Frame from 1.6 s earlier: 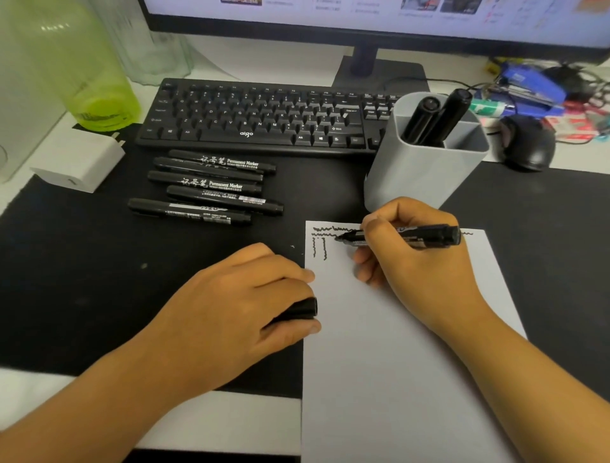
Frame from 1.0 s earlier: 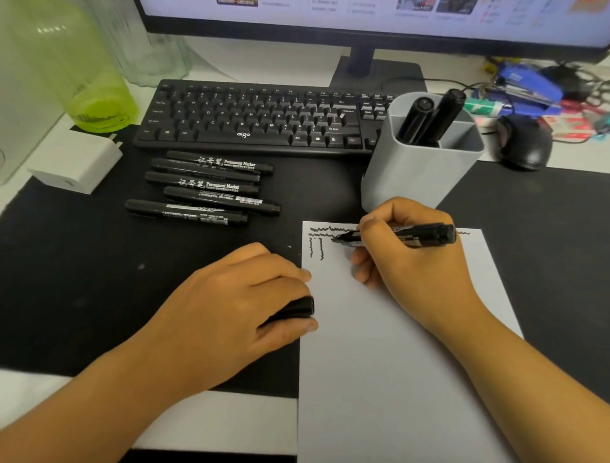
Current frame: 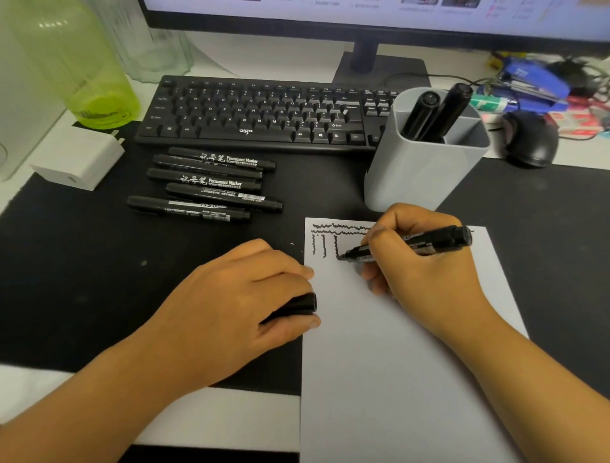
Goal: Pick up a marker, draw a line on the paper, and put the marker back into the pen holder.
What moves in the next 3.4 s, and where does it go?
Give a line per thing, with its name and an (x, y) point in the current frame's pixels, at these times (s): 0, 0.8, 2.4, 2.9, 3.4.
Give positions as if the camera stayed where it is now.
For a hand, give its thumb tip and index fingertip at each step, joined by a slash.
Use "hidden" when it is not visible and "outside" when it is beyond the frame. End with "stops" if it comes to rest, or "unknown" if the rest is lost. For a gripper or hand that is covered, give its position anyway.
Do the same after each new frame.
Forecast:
black permanent marker: (408, 245) (532, 250) hidden hidden outside
right hand: (372, 234)/(366, 252) (506, 226)/(475, 250) unknown

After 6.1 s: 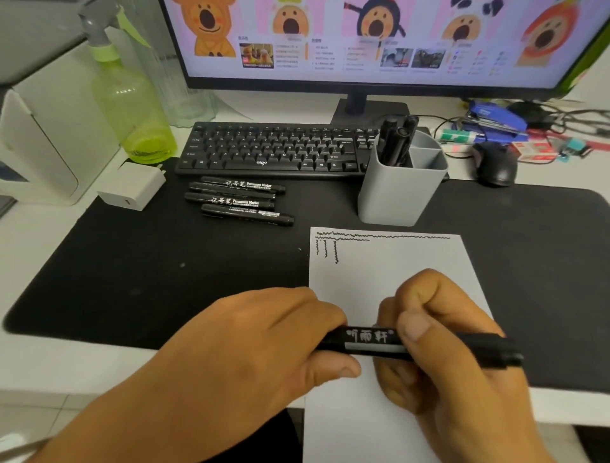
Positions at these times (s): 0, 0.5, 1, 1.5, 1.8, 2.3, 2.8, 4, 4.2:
black permanent marker: (415, 346) (464, 292) (515, 237) (407, 235) (401, 244) (408, 242) (404, 242) (412, 248) (413, 250)

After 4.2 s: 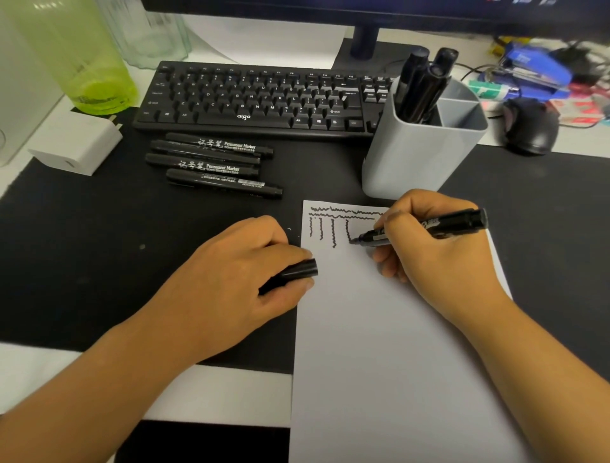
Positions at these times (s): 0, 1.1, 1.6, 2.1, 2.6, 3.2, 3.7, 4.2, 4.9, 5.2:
black permanent marker: (421, 228) (508, 216) (528, 259) (469, 306) (410, 276) (387, 299) (420, 277) outside outside (473, 54)
left hand: (310, 285)/(310, 260) (313, 282)/(310, 261) (333, 287)/(333, 252) (365, 319)/(369, 280) (344, 284)/(339, 270) (337, 288)/(321, 282) (349, 305)/(336, 280) (265, 214)/(264, 175) (222, 197)/(217, 155) (222, 193)/(223, 152)
right hand: (389, 218)/(378, 236) (470, 195)/(456, 208) (466, 218)/(447, 254) (390, 277)/(400, 309) (425, 264)/(381, 249) (399, 306)/(382, 312) (448, 311)/(424, 269) outside outside/(517, 1) (431, 76)/(460, 47)

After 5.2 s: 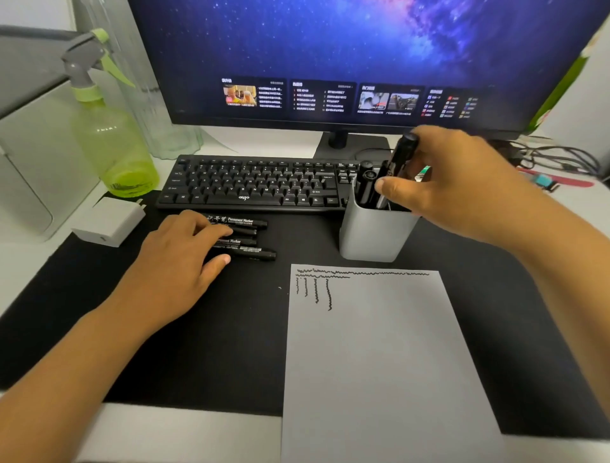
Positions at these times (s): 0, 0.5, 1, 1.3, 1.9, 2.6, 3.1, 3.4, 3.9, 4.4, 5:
black permanent marker: (395, 172) (385, 182) stops
black permanent marker: (234, 251) (231, 256) (241, 259) (291, 292) (370, 345) (510, 270) (395, 261) (388, 274) (384, 277) stops
left hand: (225, 259)/(226, 227) (230, 269)/(237, 246) (241, 267)/(251, 237) (293, 293)/(316, 263) (328, 356)/(323, 347) (273, 300)/(270, 310) (306, 316)/(300, 299) (304, 321)/(300, 307) stops
right hand: (373, 180)/(391, 162) (374, 196)/(378, 148) (412, 227)/(403, 195) (318, 294)/(325, 279) (341, 309)/(347, 341) (468, 248)/(468, 269) (364, 248)/(363, 264) (364, 261)/(361, 275) (360, 263)/(359, 279) (361, 263)/(358, 278) (364, 271)/(361, 286)

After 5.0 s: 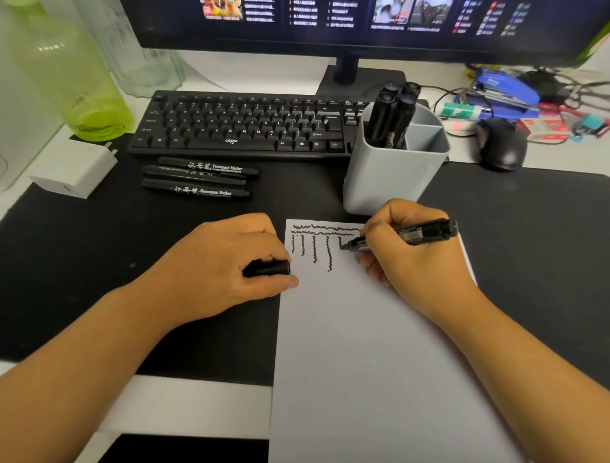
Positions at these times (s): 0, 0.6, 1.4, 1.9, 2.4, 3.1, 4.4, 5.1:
black permanent marker: (401, 237) (406, 242) (415, 249) (445, 243) (501, 248) (477, 342) (378, 337) (607, 143)
left hand: (299, 281)/(292, 269) (298, 281)/(293, 269) (299, 282)/(294, 267) (300, 283)/(297, 265) (316, 286)/(308, 271) (354, 354)/(341, 324) (345, 362)/(341, 318) (254, 230)/(261, 195)
right hand: (371, 226)/(368, 244) (373, 232)/(372, 250) (382, 238)/(378, 257) (411, 226)/(398, 242) (448, 216)/(429, 241) (420, 308)/(388, 325) (381, 354)/(360, 363) (607, 117)/(602, 129)

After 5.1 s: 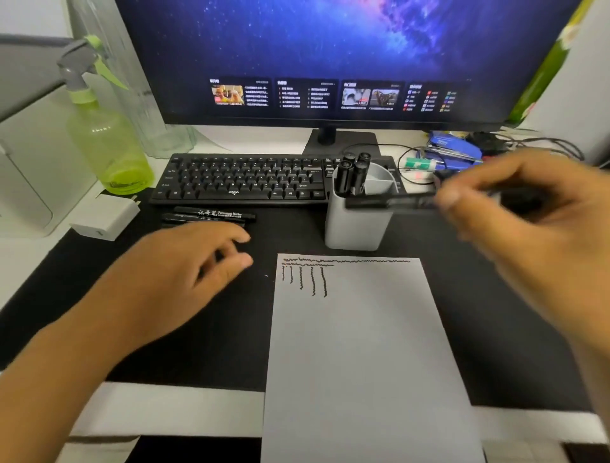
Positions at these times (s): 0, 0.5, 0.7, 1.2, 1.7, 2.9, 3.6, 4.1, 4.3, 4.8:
black permanent marker: (443, 201) (410, 157) (387, 174) (376, 183) stops
black permanent marker: (203, 219) (203, 219) (212, 225) (203, 225) (324, 338) (401, 247) (368, 260) (366, 259) (368, 260) (370, 263)
left hand: (251, 259)/(256, 234) (213, 247)/(211, 217) (215, 250)/(214, 229) (213, 253)/(232, 234) (328, 337)/(334, 309) (283, 308)/(290, 282) (287, 312)/(287, 298) stops
right hand: (439, 188)/(443, 194) (392, 142)/(411, 155) (362, 170)/(390, 187) (377, 184)/(388, 160) (310, 319)/(298, 292) (379, 229)/(368, 237) (355, 253)/(351, 263) (353, 251)/(349, 265) (353, 255)/(350, 266) (358, 262)/(352, 271)

